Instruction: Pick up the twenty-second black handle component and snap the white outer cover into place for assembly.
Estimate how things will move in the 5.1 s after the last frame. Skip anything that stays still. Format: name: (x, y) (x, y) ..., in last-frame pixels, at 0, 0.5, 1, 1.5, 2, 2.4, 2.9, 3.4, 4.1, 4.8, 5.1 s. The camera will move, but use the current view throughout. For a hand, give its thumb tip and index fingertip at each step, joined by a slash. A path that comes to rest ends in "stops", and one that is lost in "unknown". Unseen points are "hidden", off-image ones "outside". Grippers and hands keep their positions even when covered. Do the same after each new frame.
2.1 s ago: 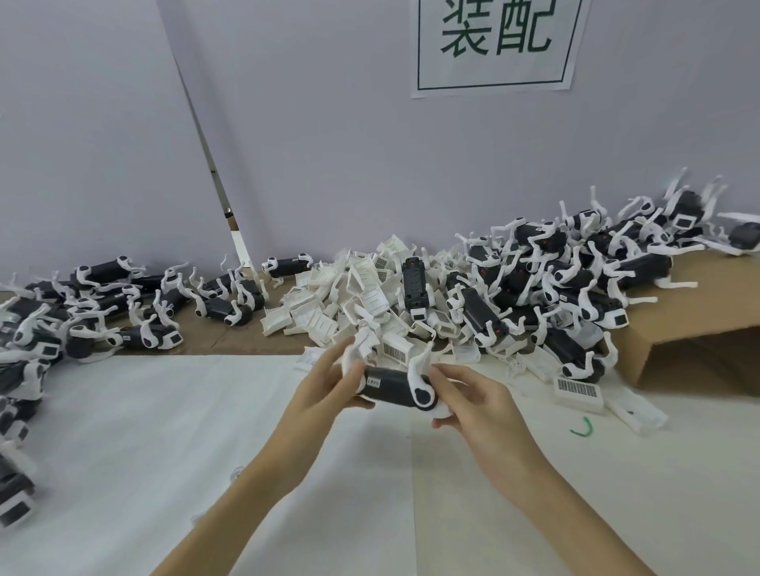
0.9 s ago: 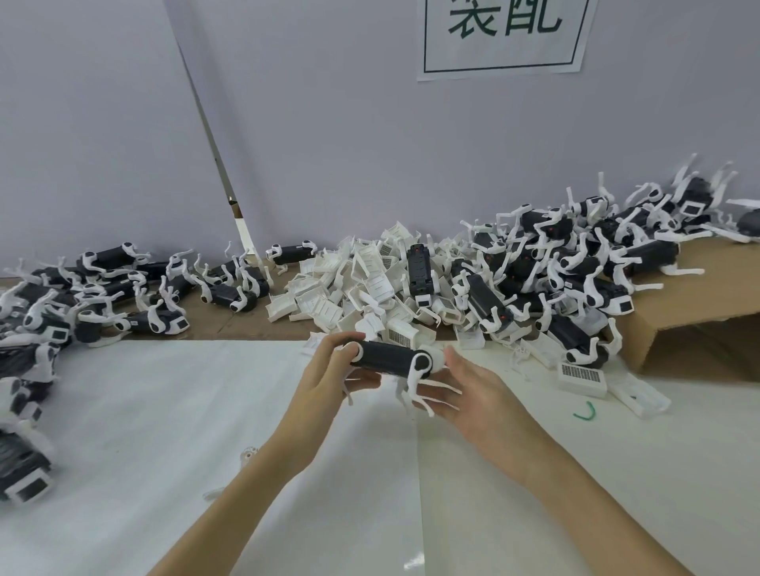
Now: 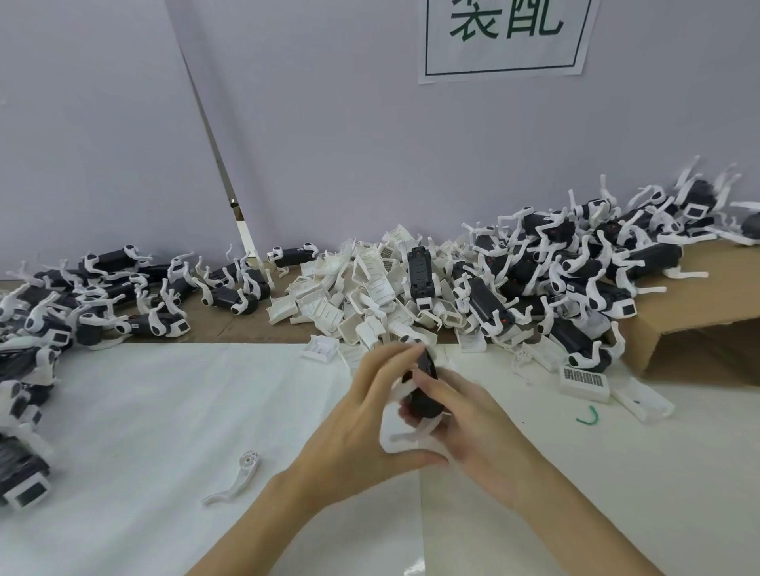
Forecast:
black robot dog body with white legs: (422, 386) (407, 376) (417, 367) (424, 391) (427, 385) (410, 376) (372, 365) (368, 358) (376, 365) (408, 391) (404, 398)
white cover with black grid: hidden hidden hidden hidden hidden hidden (444, 374) (463, 380) (457, 382) (476, 368) (420, 390)
left hand: (441, 435)/(415, 340) (373, 353)/(382, 357) (392, 376)/(377, 317) (431, 405)/(403, 341) (385, 351)/(411, 357) (377, 356)/(380, 346) (373, 384)/(360, 352) (373, 374)/(355, 346) (383, 382)/(366, 352) (414, 408)/(394, 358) (421, 437)/(400, 361)
right hand: (413, 376)/(399, 371) (436, 374)/(422, 368) (433, 408)/(434, 338) (428, 410)/(409, 366) (418, 400)/(421, 377) (428, 387)/(425, 360) (443, 390)/(426, 360) (462, 385)/(467, 361) (464, 354)/(463, 376) (489, 336)/(459, 339) (399, 412)/(396, 357)

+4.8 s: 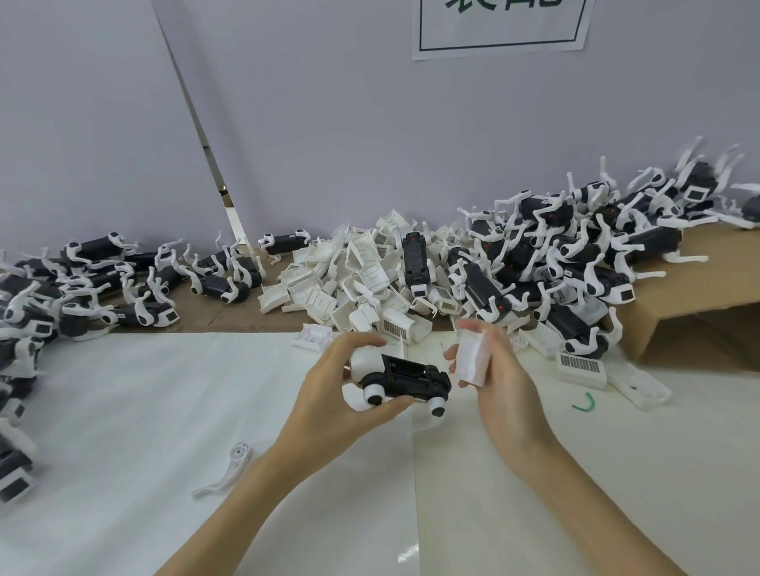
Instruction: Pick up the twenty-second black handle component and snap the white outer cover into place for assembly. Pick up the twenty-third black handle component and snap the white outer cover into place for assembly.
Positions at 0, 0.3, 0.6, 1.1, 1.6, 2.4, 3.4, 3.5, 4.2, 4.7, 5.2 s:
black robot dog body with white legs: (401, 380) (397, 388) (387, 385) (400, 380) (401, 383) (392, 375) (400, 370) (392, 368) (369, 359) (375, 382) (367, 372)
white cover with black grid: (471, 356) (414, 379) (401, 376) (402, 365) (406, 371) (397, 373) (408, 360) (402, 361) (380, 347) (384, 361) (376, 369)
left hand: (408, 398)/(387, 347) (415, 427)/(393, 350) (412, 411)/(395, 343) (396, 372)/(385, 353) (398, 375)/(387, 360) (385, 361)/(375, 327) (388, 356)/(388, 337) (397, 358)/(377, 342) (315, 324)/(352, 340) (365, 335)/(359, 373) (366, 405)/(367, 344)
right hand: (485, 323)/(454, 327) (393, 402)/(389, 346) (394, 410)/(388, 336) (397, 388)/(408, 349) (394, 392)/(409, 364) (393, 398)/(403, 347) (423, 348)/(399, 363) (418, 357)/(399, 343) (407, 365)/(397, 342) (412, 361)/(393, 359) (404, 400)/(393, 358)

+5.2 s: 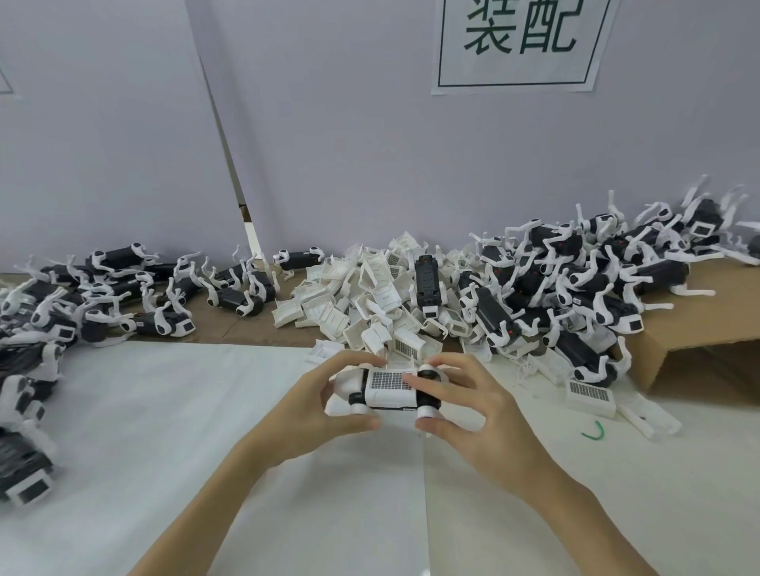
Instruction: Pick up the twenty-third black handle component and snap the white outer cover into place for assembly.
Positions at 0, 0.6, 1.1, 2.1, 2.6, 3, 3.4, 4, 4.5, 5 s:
black robot dog body with white legs: (389, 390) (621, 199) (650, 230) (717, 302) stops
black robot dog body with white legs: (235, 300) (235, 300) (241, 289) (410, 368) (422, 392) (414, 394) (417, 401) (423, 386) (425, 388) (455, 397)
left hand: (380, 423)/(383, 363) (336, 340)/(364, 374) (282, 314)/(271, 292) (386, 372)/(363, 368) (404, 374)/(402, 382) (386, 367)/(363, 343) (386, 363)/(391, 388) (369, 397)/(390, 354) (391, 377)/(396, 377) (435, 401)/(423, 366)
right hand: (418, 420)/(408, 377) (558, 294)/(494, 305) (459, 340)/(422, 343) (448, 335)/(415, 359) (460, 357)/(431, 383) (448, 380)/(425, 397) (449, 385)/(429, 415) (467, 398)/(453, 379) (451, 386)/(450, 355) (434, 410)/(442, 371)

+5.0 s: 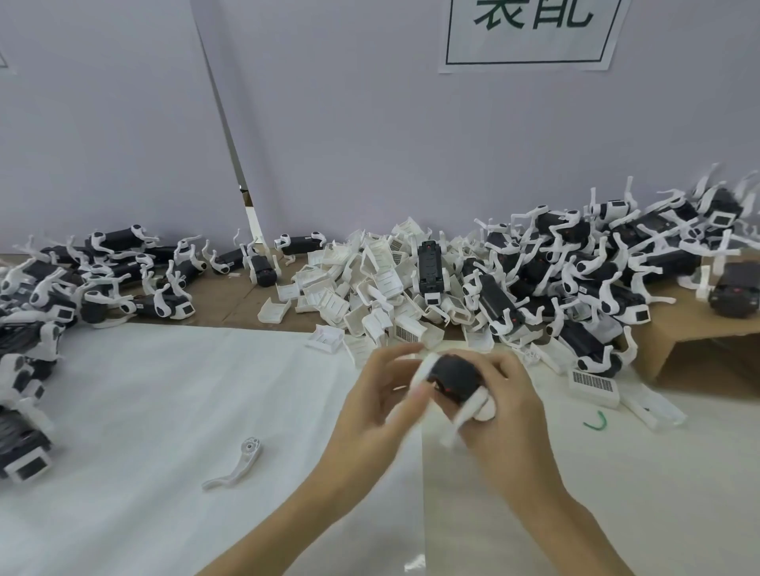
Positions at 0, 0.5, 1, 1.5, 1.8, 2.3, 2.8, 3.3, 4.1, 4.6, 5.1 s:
black robot dog body with white legs: (455, 382) (419, 375) (419, 383) (424, 407) (435, 397) (407, 379) (400, 373) (404, 377) (371, 389) (389, 404) (407, 406)
white cover with black grid: (401, 351) (401, 351) (401, 351) (401, 351) hidden hidden hidden hidden (416, 367) (448, 373) (407, 378)
left hand: (434, 386)/(423, 351) (385, 357)/(405, 364) (401, 356)/(402, 364) (449, 425)/(427, 363) (444, 408)/(432, 361) (357, 332)/(392, 364) (383, 402)/(384, 332) (383, 343)/(379, 336) (342, 355)/(348, 374) (362, 365)/(371, 379) (381, 360)/(389, 370)
right hand: (433, 396)/(442, 357) (441, 411)/(425, 374) (441, 387)/(439, 361) (438, 436)/(410, 371) (434, 414)/(428, 357) (450, 376)/(429, 386) (432, 404)/(435, 338) (443, 376)/(434, 354) (426, 383)/(417, 376) (458, 355)/(448, 348) (415, 378)/(420, 379)

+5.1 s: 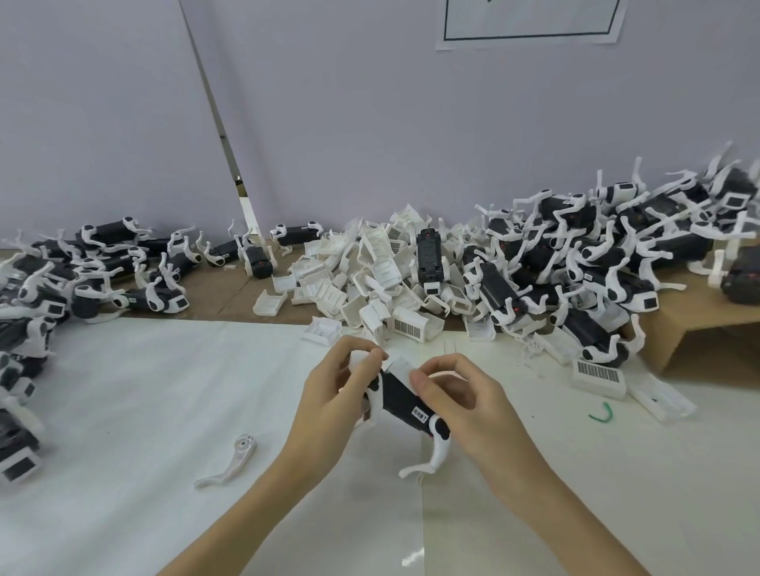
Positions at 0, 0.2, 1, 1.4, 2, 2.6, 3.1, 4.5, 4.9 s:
black robot dog body with white legs: (404, 401) (407, 401) (408, 387) (409, 390) (411, 382) (396, 376) (405, 386) (407, 366) (419, 379)
white cover with black grid: (404, 373) (413, 380) (411, 372) (414, 376) (415, 369) (401, 382) (406, 389) (414, 376) (433, 388)
left hand: (376, 354)/(385, 364) (379, 352)/(385, 360) (407, 380)/(404, 358) (414, 388)/(411, 359) (412, 391)/(413, 349) (392, 364)/(384, 327) (394, 359)/(388, 323) (391, 362)/(378, 346) (430, 394)/(395, 341)
right hand: (412, 372)/(418, 373) (409, 390)/(413, 380) (400, 408)/(420, 369) (407, 406)/(418, 365) (409, 401)/(413, 341) (400, 414)/(408, 354) (417, 380)/(414, 364) (421, 390)/(425, 339) (413, 403)/(418, 361)

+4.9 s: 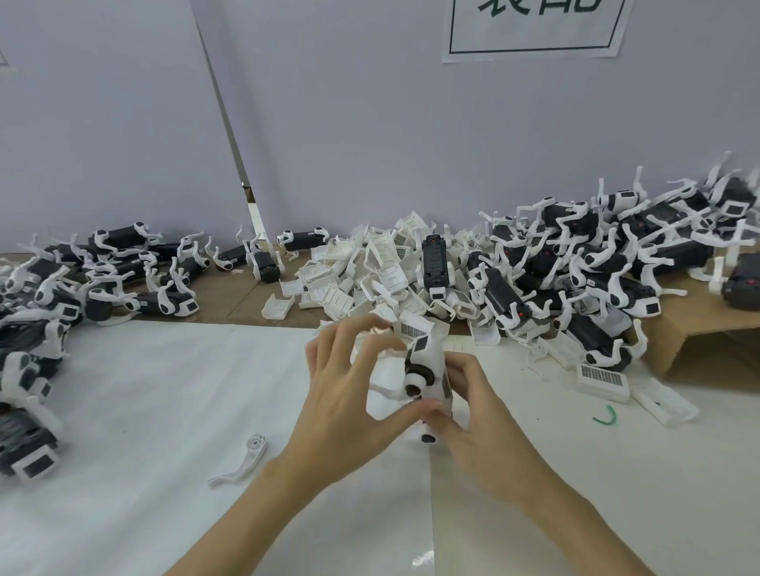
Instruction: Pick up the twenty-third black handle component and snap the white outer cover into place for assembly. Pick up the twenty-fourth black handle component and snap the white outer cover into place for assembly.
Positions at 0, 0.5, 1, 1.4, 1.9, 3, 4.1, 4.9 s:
black robot dog body with white legs: (427, 380) (423, 387) (427, 382) (425, 379) (414, 358) hidden hidden hidden
white cover with black grid: (442, 390) (439, 380) (437, 370) (430, 370) (419, 353) hidden hidden hidden
black robot dog body with white legs: hidden hidden hidden hidden hidden hidden (349, 306) (425, 351)
left hand: (439, 395)/(404, 343) (459, 411)/(412, 348) (406, 342)/(412, 367) (396, 338)/(401, 353) (383, 349)/(389, 334) (200, 314)/(164, 292) (387, 290)/(349, 257) (405, 327)/(409, 347)
right hand: (422, 404)/(427, 363) (409, 418)/(407, 370) (433, 404)/(426, 364) (425, 400)/(425, 358) (435, 393)/(436, 333) (440, 334)/(421, 348) (436, 339)/(410, 339) (454, 341)/(435, 354)

